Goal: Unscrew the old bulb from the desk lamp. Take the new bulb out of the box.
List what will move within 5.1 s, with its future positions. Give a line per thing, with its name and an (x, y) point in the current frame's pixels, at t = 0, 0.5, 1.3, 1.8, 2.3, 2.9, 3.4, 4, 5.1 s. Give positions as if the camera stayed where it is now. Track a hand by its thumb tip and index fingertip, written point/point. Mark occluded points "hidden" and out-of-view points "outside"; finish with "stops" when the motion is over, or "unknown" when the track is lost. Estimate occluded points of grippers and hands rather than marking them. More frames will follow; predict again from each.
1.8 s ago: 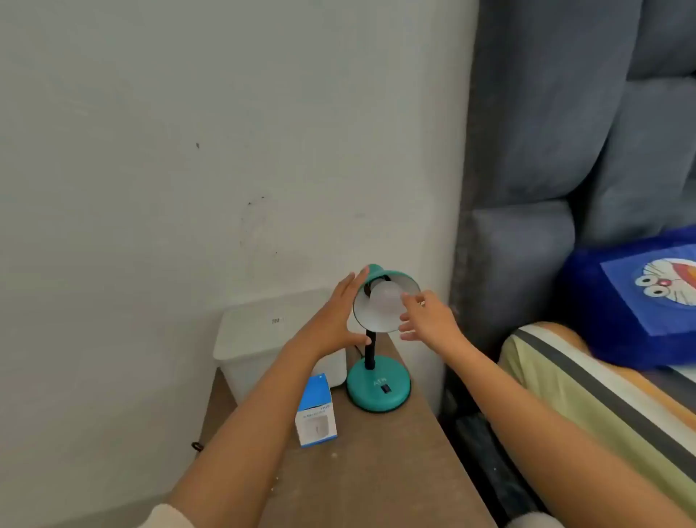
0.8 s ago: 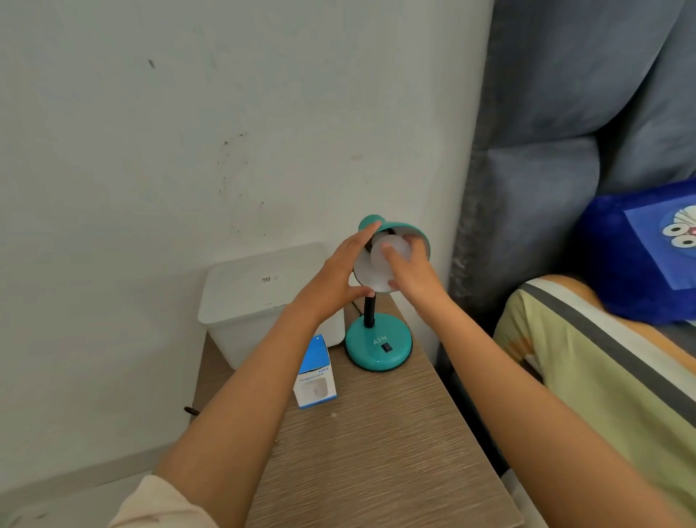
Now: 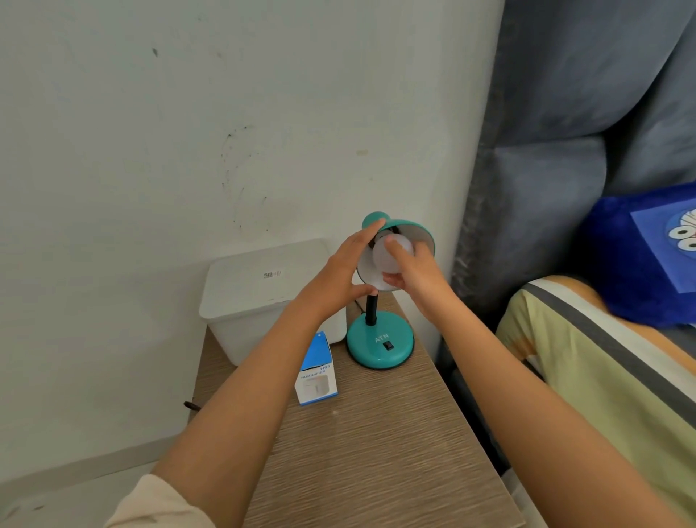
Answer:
white light bulb: (393, 253) (392, 249) (389, 253) (410, 288) (369, 379) (348, 370) (346, 379) stops
blue and white bulb carton: (315, 369) (315, 369) (315, 369) (315, 369) (309, 366) (309, 362) (308, 372) (309, 377) (310, 390)
left hand: (380, 290)/(382, 221) (379, 289)/(380, 219) (382, 287)/(382, 219) (374, 290)/(365, 222) (327, 370)/(296, 339) (326, 376)/(287, 335) (327, 384)/(288, 341) (328, 389)/(295, 343) (328, 398)/(279, 346)
right hand: (383, 238)/(395, 236) (388, 234)/(400, 228) (379, 247)/(397, 242) (406, 286)/(414, 273) (357, 381)/(373, 363) (341, 369)/(359, 348) (304, 367)/(296, 350) (298, 337)/(296, 334) (295, 383)/(301, 376)

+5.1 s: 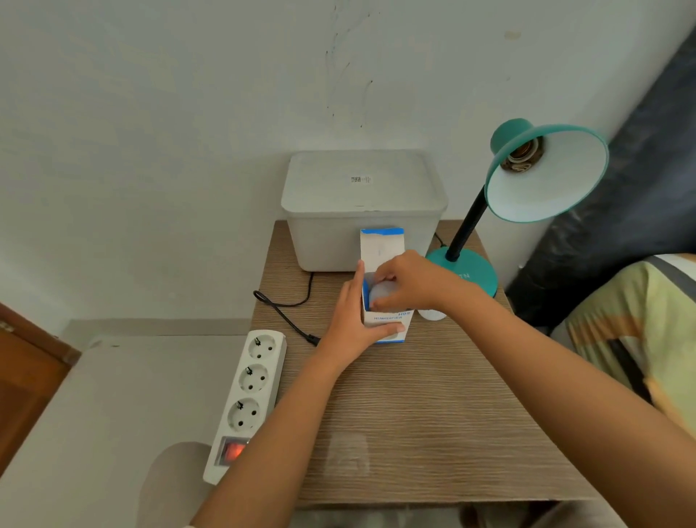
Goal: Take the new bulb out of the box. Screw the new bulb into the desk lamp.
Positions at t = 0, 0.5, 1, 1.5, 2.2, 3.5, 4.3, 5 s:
white light bulb: (383, 293) (401, 291) (424, 289) (428, 276) (421, 284) (518, 247) (533, 172) (536, 171)
left hand: (403, 324)/(358, 259) (404, 325)/(359, 260) (404, 325)/(360, 259) (399, 333)/(360, 269) (397, 328)/(362, 269) (452, 304)/(413, 227) (509, 220)/(527, 122) (507, 220)/(525, 129)
right hand: (374, 299)/(378, 294) (390, 304)/(392, 279) (406, 289)/(412, 277) (406, 261)/(411, 258) (406, 288)/(416, 261) (495, 245)/(517, 225) (526, 169)/(559, 141) (560, 144)/(543, 162)

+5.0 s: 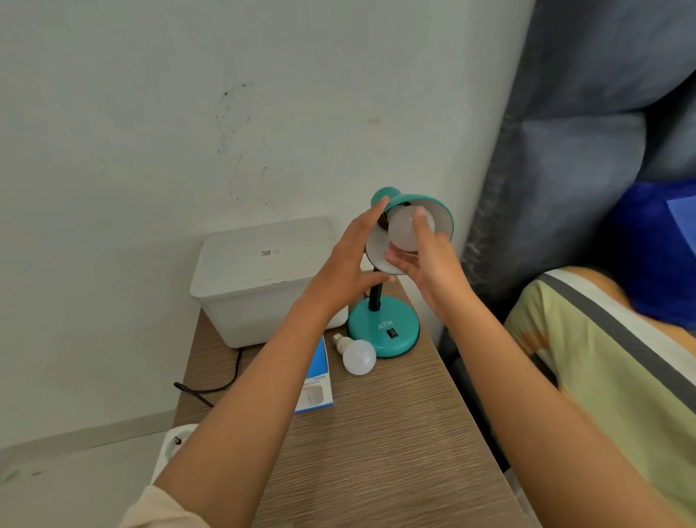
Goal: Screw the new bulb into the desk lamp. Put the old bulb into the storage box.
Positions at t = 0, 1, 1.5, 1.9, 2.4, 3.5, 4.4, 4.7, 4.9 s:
left hand: (393, 274)/(382, 199) (393, 273)/(381, 201) (394, 274)/(381, 201) (392, 271)/(380, 200) (389, 273)/(376, 200) (394, 273)/(383, 197) (259, 279)/(234, 257) (229, 294)/(192, 272) (235, 293)/(208, 269)
right hand: (412, 207)/(412, 220) (390, 222)/(416, 215) (388, 227)/(423, 206) (388, 226)/(422, 207) (393, 222)/(414, 203) (387, 224)/(414, 200) (328, 314)/(341, 286) (307, 285)/(348, 254) (305, 278)/(333, 255)

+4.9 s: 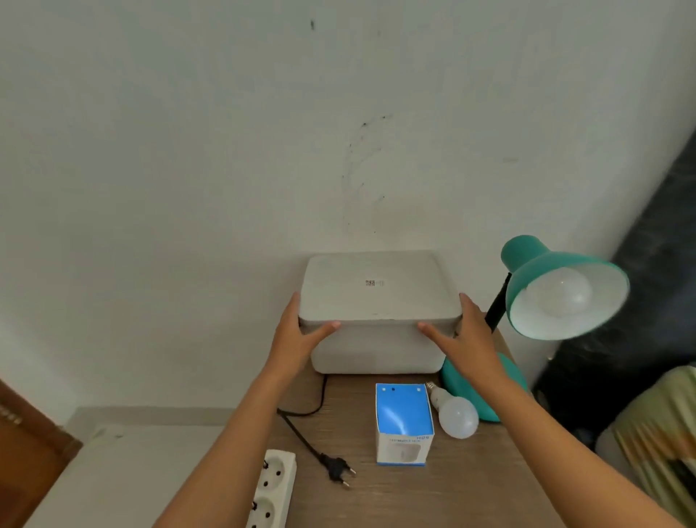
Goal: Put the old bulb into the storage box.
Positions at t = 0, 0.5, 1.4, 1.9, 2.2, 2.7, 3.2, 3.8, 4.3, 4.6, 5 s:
white light bulb: (456, 414) (456, 414) (456, 414) (456, 414) (456, 414) (456, 414) (456, 414) (448, 402) (457, 358) (405, 276) (383, 289)
white storage box lid: (378, 286) (379, 276) (362, 335) outside outside outside stops
left hand: (340, 324)/(314, 293) (337, 300)/(319, 270) (300, 411)/(266, 331) outside outside outside outside/(325, 473) (353, 306)/(318, 289) (355, 308)/(317, 287) (356, 308)/(315, 285) (350, 309)/(302, 280)
right hand: (416, 322)/(444, 299) (416, 297)/(448, 269) (418, 404)/(467, 335) outside outside outside outside/(528, 510) (437, 407)/(455, 391) (435, 365)/(453, 336) (392, 289)/(406, 265) (379, 302)/(381, 275)

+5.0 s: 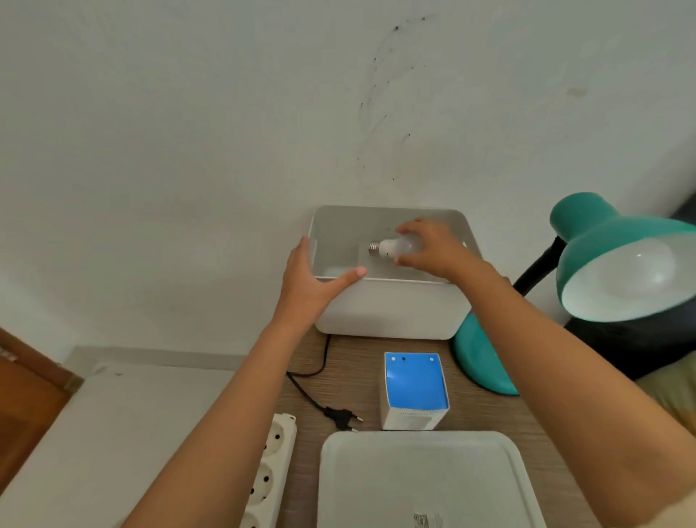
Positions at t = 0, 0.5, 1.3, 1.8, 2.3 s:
white light bulb: (398, 247) (405, 235) (411, 258) stops
white storage box lid: (426, 490) (426, 490) (426, 490) (423, 490) (429, 506)
left hand: (361, 269)/(307, 232) (361, 269)/(305, 233) (367, 461)/(330, 408) outside/(318, 499) outside/(316, 512)
right hand: (393, 261)/(397, 230) (411, 239)/(414, 219) (486, 476)/(489, 442) outside outside

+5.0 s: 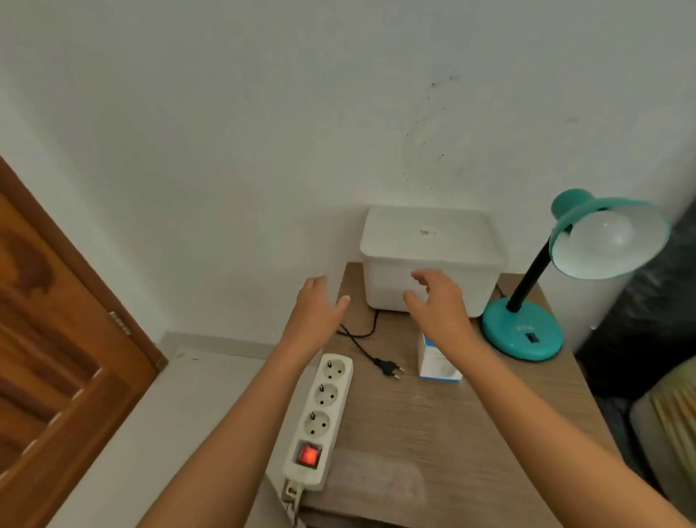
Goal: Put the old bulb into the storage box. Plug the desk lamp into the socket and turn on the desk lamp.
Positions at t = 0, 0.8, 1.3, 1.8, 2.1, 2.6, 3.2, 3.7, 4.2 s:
black power plug with cord: (387, 367) (378, 367) (360, 350) (333, 358) (331, 369) stops
left hand: (347, 294)/(325, 272) (345, 394)/(320, 369) (344, 394)/(319, 371) (344, 393)/(319, 369) (343, 392)/(321, 368) (344, 393)/(321, 367) (413, 300)/(394, 289) (533, 332)/(505, 309) (523, 344)/(491, 315)
right hand: (406, 290)/(411, 271) (374, 375)/(371, 366) (350, 360)/(353, 342) (329, 366)/(326, 355) (331, 372)/(324, 364) (326, 367)/(330, 370) (465, 312)/(463, 304) (545, 336)/(560, 317) (533, 329)/(549, 311)

